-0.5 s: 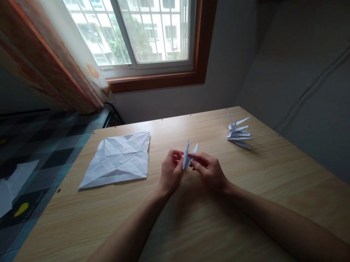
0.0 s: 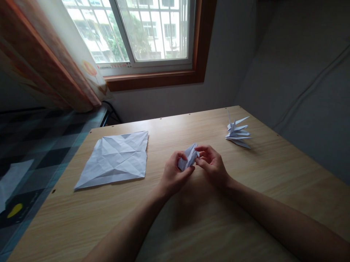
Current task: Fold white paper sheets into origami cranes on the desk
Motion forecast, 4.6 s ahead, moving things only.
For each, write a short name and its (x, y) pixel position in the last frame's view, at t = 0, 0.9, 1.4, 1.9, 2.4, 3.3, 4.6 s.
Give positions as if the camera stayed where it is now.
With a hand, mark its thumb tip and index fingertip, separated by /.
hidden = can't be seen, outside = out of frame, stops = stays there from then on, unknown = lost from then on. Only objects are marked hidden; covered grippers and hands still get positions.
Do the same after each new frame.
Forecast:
white origami paper crane: (189, 156) (194, 162) (191, 156) (187, 160) (191, 155) stops
left hand: (193, 168)/(186, 162) (194, 168)/(191, 167) (189, 160)/(190, 161) (184, 157)/(181, 151) (189, 160)/(184, 158) (190, 162)/(185, 160) (190, 161)/(192, 161)
right hand: (196, 159)/(196, 152) (199, 151)/(200, 150) (189, 170)/(193, 154) (188, 172)/(183, 157) (188, 170)/(186, 152) (191, 165)/(200, 153) (190, 168)/(196, 155)

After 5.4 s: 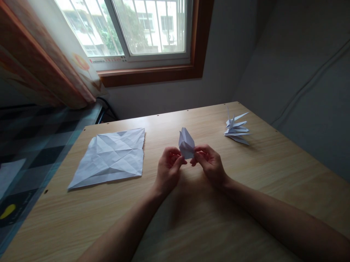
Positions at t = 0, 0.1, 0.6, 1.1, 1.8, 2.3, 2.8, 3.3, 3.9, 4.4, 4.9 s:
white origami paper crane: (186, 145) (186, 145) (190, 154) (187, 155) (187, 155) (189, 153) (187, 157) (191, 156) (189, 155) (187, 157) (188, 160)
left hand: (186, 157)/(179, 155) (185, 157)/(179, 155) (189, 160)/(180, 155) (189, 161)/(181, 146) (189, 162)/(183, 151) (189, 159)/(188, 162) (185, 156)/(178, 152) (189, 159)/(190, 162) (191, 162)/(185, 155) (187, 157)/(183, 158) (185, 155)/(185, 158)
right hand: (194, 154)/(194, 152) (196, 154)/(193, 155) (191, 158)/(197, 150) (192, 156)/(195, 155) (191, 157)/(192, 157) (195, 155)/(197, 153) (190, 160)/(196, 163) (192, 161)/(194, 160) (193, 158)/(199, 153) (192, 159)/(197, 157) (193, 157)/(197, 157)

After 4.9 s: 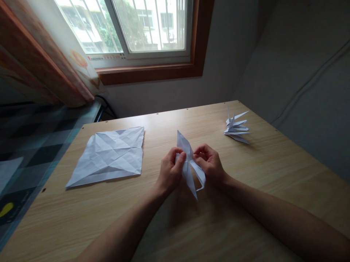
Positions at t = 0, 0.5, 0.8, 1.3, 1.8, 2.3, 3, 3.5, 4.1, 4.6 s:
white origami paper crane: (188, 159) (188, 158) (186, 156) (179, 150) (173, 147) (178, 152) (182, 153) (183, 154) (182, 154) (188, 160)
left hand: (184, 154)/(184, 157) (187, 156)/(178, 162) (187, 157)/(177, 156) (178, 152)/(173, 148) (172, 149)/(164, 149) (178, 152)/(172, 150) (185, 158)/(176, 155) (183, 154)/(178, 155) (188, 158)/(176, 156) (194, 162)/(176, 138)
right hand: (192, 156)/(196, 156) (192, 158)/(196, 157) (190, 160)/(194, 153) (190, 165)/(192, 149) (187, 165)/(193, 162) (188, 161)/(192, 151) (187, 165)/(188, 150) (189, 163)/(189, 150) (191, 157)/(189, 147) (192, 163)/(189, 153)

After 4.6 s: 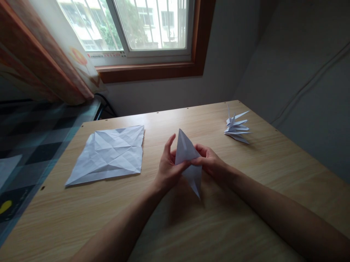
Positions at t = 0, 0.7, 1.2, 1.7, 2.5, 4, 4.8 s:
white origami paper crane: (188, 159) (192, 163) (189, 160) (187, 152) (186, 156) (194, 147) (179, 153)
left hand: (194, 161)/(176, 137) (195, 165)/(187, 153) (188, 155)/(183, 153) (182, 151)/(176, 143) (175, 155)/(181, 155) (201, 177)/(184, 138) (167, 144)/(170, 147)
right hand: (192, 162)/(189, 153) (197, 166)/(188, 155) (194, 161)/(191, 151) (194, 150)/(199, 143) (197, 148)/(195, 151) (197, 146)/(195, 145) (192, 153)/(192, 143)

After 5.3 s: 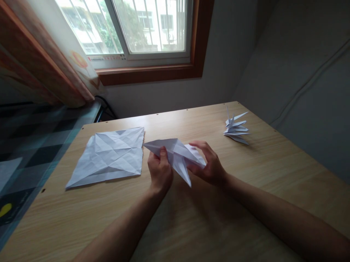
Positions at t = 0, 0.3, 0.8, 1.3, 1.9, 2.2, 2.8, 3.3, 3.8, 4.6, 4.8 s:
white origami paper crane: (178, 155) (180, 157) (190, 149) (195, 151) (185, 152) (184, 162) (190, 158) (194, 159) (201, 169) (206, 173) (206, 172)
left hand: (163, 145)/(166, 150) (174, 149)/(174, 152) (175, 154)/(153, 136) (190, 169)/(192, 161) (183, 158)/(176, 164) (182, 153)/(182, 144) (171, 146)/(165, 137) (182, 159)/(179, 140) (191, 172)/(191, 151) (192, 175)/(196, 153) (191, 178)/(196, 154)
right hand: (188, 166)/(190, 145) (191, 154)/(192, 155) (202, 141)/(202, 146) (205, 139)/(207, 146) (208, 135)/(207, 136) (217, 138)/(192, 139) (206, 144)/(202, 142) (208, 150)/(205, 134) (202, 140)/(204, 133) (204, 143)/(205, 139) (205, 142)/(206, 135)

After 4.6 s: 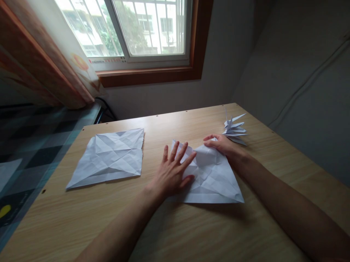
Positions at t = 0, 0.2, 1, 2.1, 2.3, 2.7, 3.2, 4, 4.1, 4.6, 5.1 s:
white origami paper crane: (205, 173) (205, 172) (193, 172) (189, 171) (158, 155) (114, 153) (112, 153) stops
white origami paper crane: (235, 134) (235, 134) (235, 134) (235, 134) (235, 134) (235, 134) (237, 133) (188, 156) (188, 156) (178, 157) (185, 153)
left hand: (191, 176)/(195, 154) (190, 179)/(196, 155) (179, 149)/(174, 145) (164, 147)/(168, 142) (134, 133)/(138, 127) (94, 134)/(85, 126) (144, 149)/(138, 138) (186, 154)/(179, 144) (184, 153)/(178, 146) (176, 149)/(176, 151) (178, 151)/(172, 142)
right hand: (203, 144)/(204, 140) (204, 143)/(205, 136) (206, 139)/(208, 134) (195, 164)/(200, 144) (197, 160)/(200, 145) (209, 146)/(210, 137) (221, 138)/(226, 131) (191, 158)/(191, 160) (189, 154)/(194, 154) (181, 160)/(185, 152) (188, 153)/(186, 153)

